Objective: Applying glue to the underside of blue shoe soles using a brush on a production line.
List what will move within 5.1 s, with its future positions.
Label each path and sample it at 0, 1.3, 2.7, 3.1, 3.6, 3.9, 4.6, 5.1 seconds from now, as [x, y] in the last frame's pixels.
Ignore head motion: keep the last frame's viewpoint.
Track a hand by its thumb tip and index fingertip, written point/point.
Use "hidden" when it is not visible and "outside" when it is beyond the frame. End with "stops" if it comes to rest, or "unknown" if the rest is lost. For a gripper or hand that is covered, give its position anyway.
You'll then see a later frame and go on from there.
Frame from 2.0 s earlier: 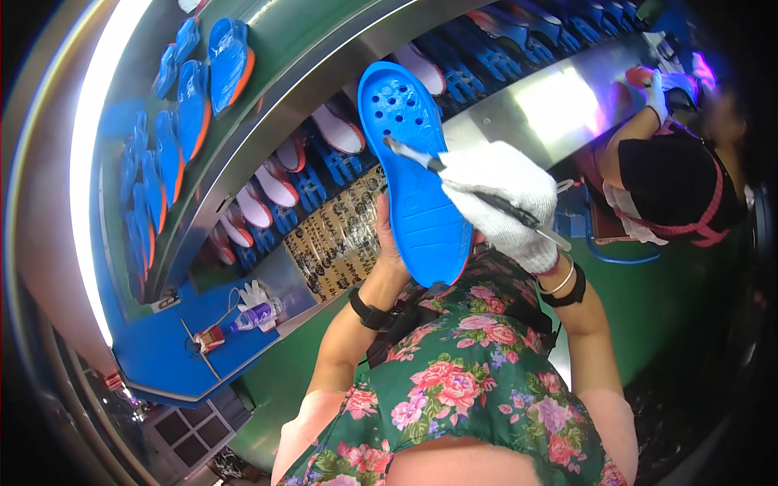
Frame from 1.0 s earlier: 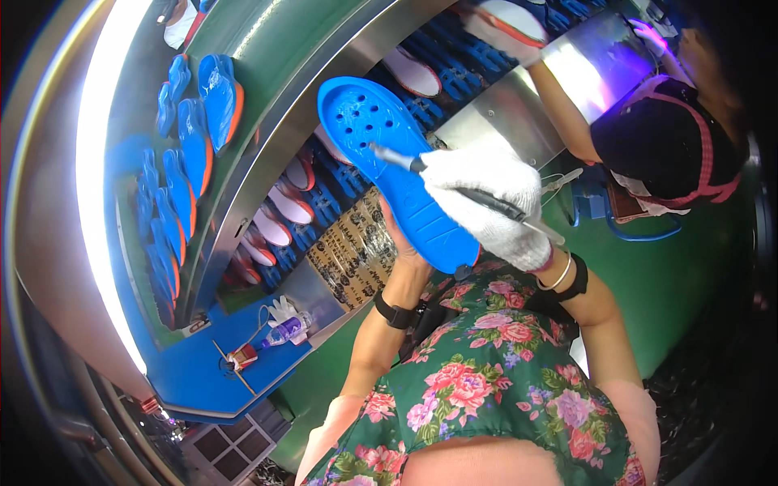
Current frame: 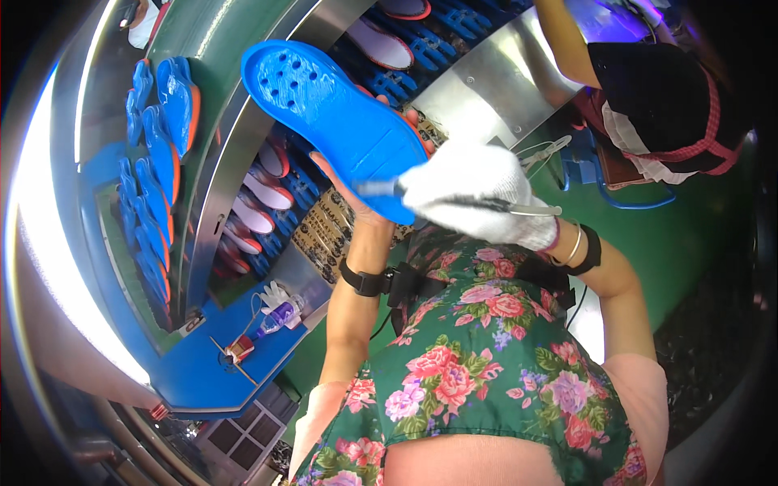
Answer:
glue brush with black handle: [425, 196] [440, 240] [449, 143] [440, 168] [446, 168] [458, 166] [518, 131] [439, 131]
blue shoe sole with orange edge: [340, 128] [403, 121] [188, 117] [200, 57] [188, 72] stops
blue shoe sole with orange edge: hidden hidden hidden hidden outside outside [347, 99] [407, 152]
left hand: [304, 156]/[372, 97] [342, 129]/[401, 113] [155, 174]/[208, 78] [185, 101]/[226, 49] outside outside [360, 131]/[378, 91] [332, 160]/[402, 112]
right hand: [428, 214]/[416, 202] [457, 261]/[442, 258] [452, 152]/[441, 139] [441, 173]/[434, 163] [445, 175]/[438, 165] [457, 172]/[451, 159] [537, 142]/[544, 116] [444, 145]/[442, 130]

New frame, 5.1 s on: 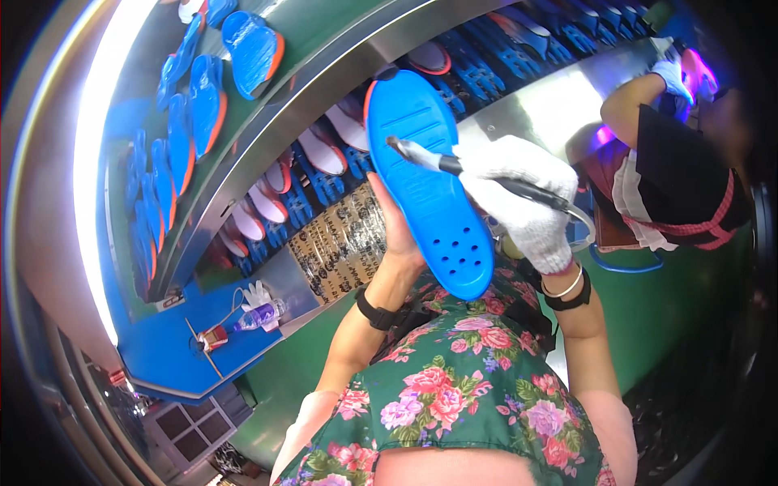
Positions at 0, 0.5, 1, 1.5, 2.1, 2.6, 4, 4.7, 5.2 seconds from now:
glue brush with black handle: [468, 171] [434, 180] [454, 149] [441, 218] [454, 194] [443, 240] [477, 182] [482, 181] [449, 164]
blue shoe sole with orange edge: [428, 185] [423, 182] [412, 177] [403, 169] [391, 140] [378, 136] [429, 171] [433, 165] [438, 174]
left hand: [359, 176]/[430, 148] [369, 182]/[426, 159] [357, 176]/[410, 150] [361, 175]/[407, 159] [338, 146]/[429, 143] [340, 141]/[409, 139] [425, 171]/[448, 163] [382, 181]/[457, 152] [408, 194]/[450, 175]
right hand: [469, 184]/[471, 171] [440, 198]/[432, 173] [459, 175]/[452, 160] [443, 237]/[434, 226] [459, 216]/[449, 204] [444, 258]/[437, 246] [478, 191]/[472, 177] [480, 194]/[478, 175] [451, 188]/[432, 171]

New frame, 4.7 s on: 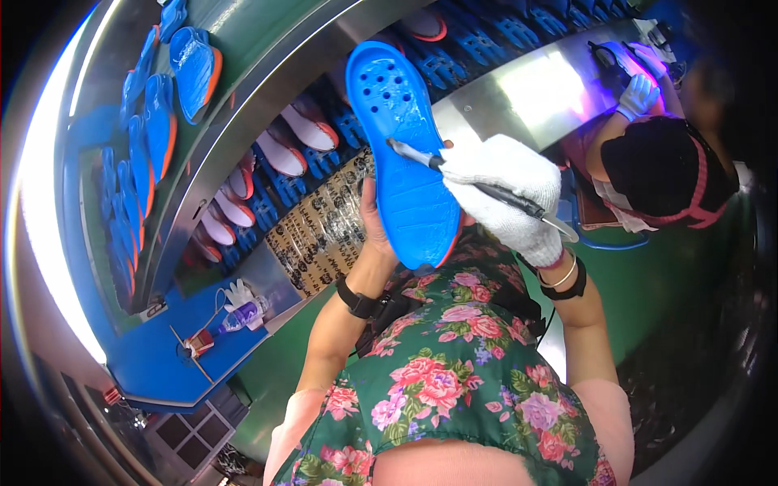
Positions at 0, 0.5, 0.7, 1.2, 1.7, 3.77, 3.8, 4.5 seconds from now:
glue brush with black handle: [456, 173] [419, 158] [427, 145] [411, 168] [413, 192] [420, 272] [419, 266] [467, 102]
blue shoe sole with orange edge: [404, 156] [410, 164] [395, 164] [371, 137] [350, 127] [405, 150] [404, 148] [405, 155]
left hand: [350, 176]/[430, 139] [379, 188]/[424, 163] [362, 186]/[416, 156] [346, 154]/[407, 123] [312, 149]/[394, 106] [340, 151]/[423, 137] [335, 153]/[422, 137] [351, 158]/[429, 150]
right hand: [455, 186]/[452, 166] [423, 183]/[400, 166] [434, 168]/[422, 144] [411, 193]/[401, 172] [417, 207]/[409, 190] [430, 279]/[424, 275] [431, 278]/[425, 274] [469, 120]/[456, 106]

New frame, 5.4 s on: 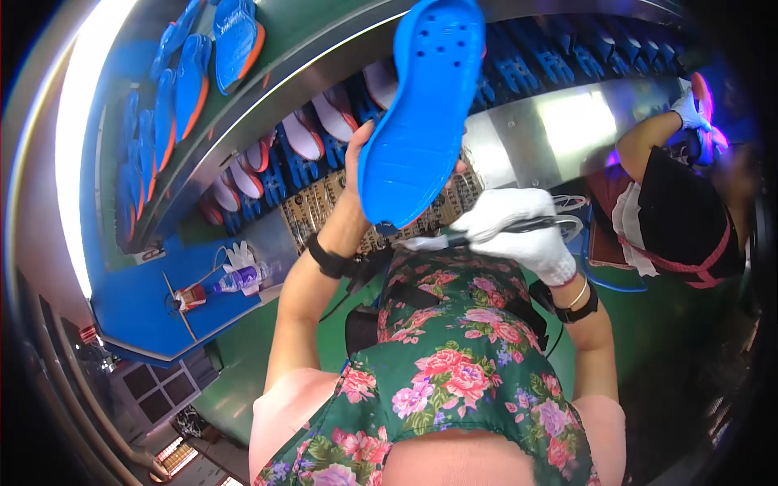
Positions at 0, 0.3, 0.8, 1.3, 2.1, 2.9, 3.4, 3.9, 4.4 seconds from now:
glue brush with black handle: [472, 236] [494, 185] [469, 196] [471, 196] [542, 188] [473, 144] [443, 171] [464, 122] [443, 187]
blue shoe sole with orange edge: [422, 112] [296, 18] outside stops
blue shoe sole with orange edge: hidden hidden outside outside [391, 28] [437, 173] [434, 172] [424, 161] [413, 159]
left hand: [355, 119]/[448, 118] [224, 56]/outside [272, 19]/outside outside [419, 101]/[350, 52] [366, 149]/[431, 122] [369, 166]/[433, 141] [358, 152]/[419, 131] [351, 149]/[415, 128]
right hand: [478, 236]/[476, 228] [500, 192]/[494, 178] [467, 201]/[462, 191] [469, 200]/[464, 190] [548, 198]/[550, 181] [478, 159]/[477, 138] [451, 192]/[443, 168] [468, 157]/[460, 137] [446, 220]/[436, 202]

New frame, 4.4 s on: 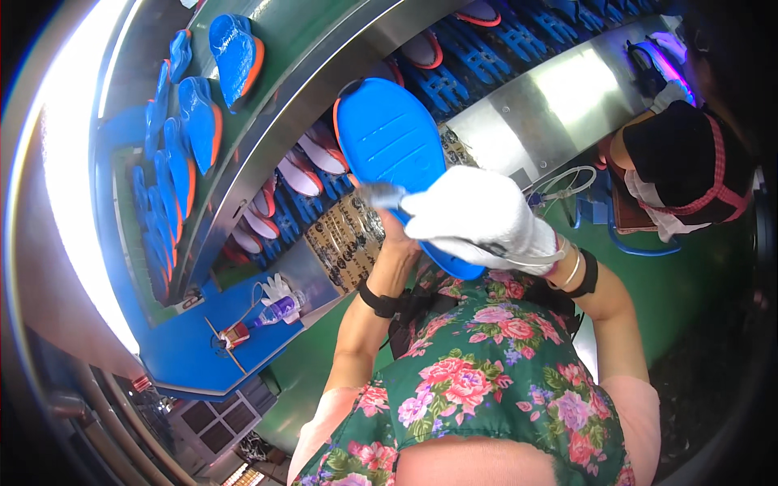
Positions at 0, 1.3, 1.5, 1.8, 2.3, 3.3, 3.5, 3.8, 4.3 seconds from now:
glue brush with black handle: [423, 209] [474, 167] [495, 159] [492, 159] [486, 163] [459, 181] [446, 186] [444, 197] [443, 235]
blue shoe sole with orange edge: [236, 60] [236, 60] [236, 60] [229, 63] [228, 65] [218, 84] stops
blue shoe sole with orange edge: [404, 176] [428, 144] [451, 142] [447, 145] [444, 150] [419, 162] [412, 164] [404, 163] [387, 155]
left hand: [343, 183]/[402, 143] [360, 141]/[417, 108] [308, 139]/[322, 96] [244, 93]/[193, 100] [248, 93]/[197, 103] [352, 173]/[422, 135] [351, 173]/[414, 128] [348, 178]/[418, 134] [337, 189]/[429, 154]
right hand: [433, 238]/[417, 226] [481, 176]/[462, 151] [511, 165]/[491, 139] [504, 162]/[486, 139] [498, 168]/[479, 146] [467, 188]/[454, 160] [458, 201]/[447, 173] [456, 219]/[444, 204] [453, 251]/[437, 237]

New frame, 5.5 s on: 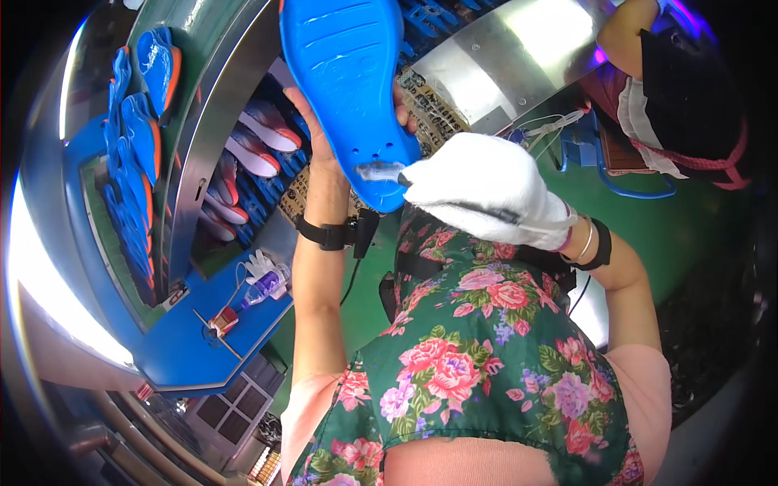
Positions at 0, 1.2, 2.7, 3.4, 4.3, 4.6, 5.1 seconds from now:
glue brush with black handle: [425, 185] [456, 137] [403, 86] [408, 141] [427, 166] [433, 190] [424, 192]
blue shoe sole with orange edge: [353, 91] [417, 132] [361, 102] [329, 89] [346, 84] [369, 84] [399, 85]
left hand: [268, 100]/[390, 65] [374, 125]/[427, 111] [336, 122]/[387, 83] [299, 117]/[375, 56] [288, 111]/[388, 60] [296, 108]/[405, 74] [318, 86]/[404, 76]
right hand: [431, 212]/[416, 200] [461, 147]/[451, 133] [414, 127]/[397, 103] [418, 176]/[400, 162] [435, 190]/[421, 180] [435, 207]/[428, 197] [442, 221]/[425, 217]

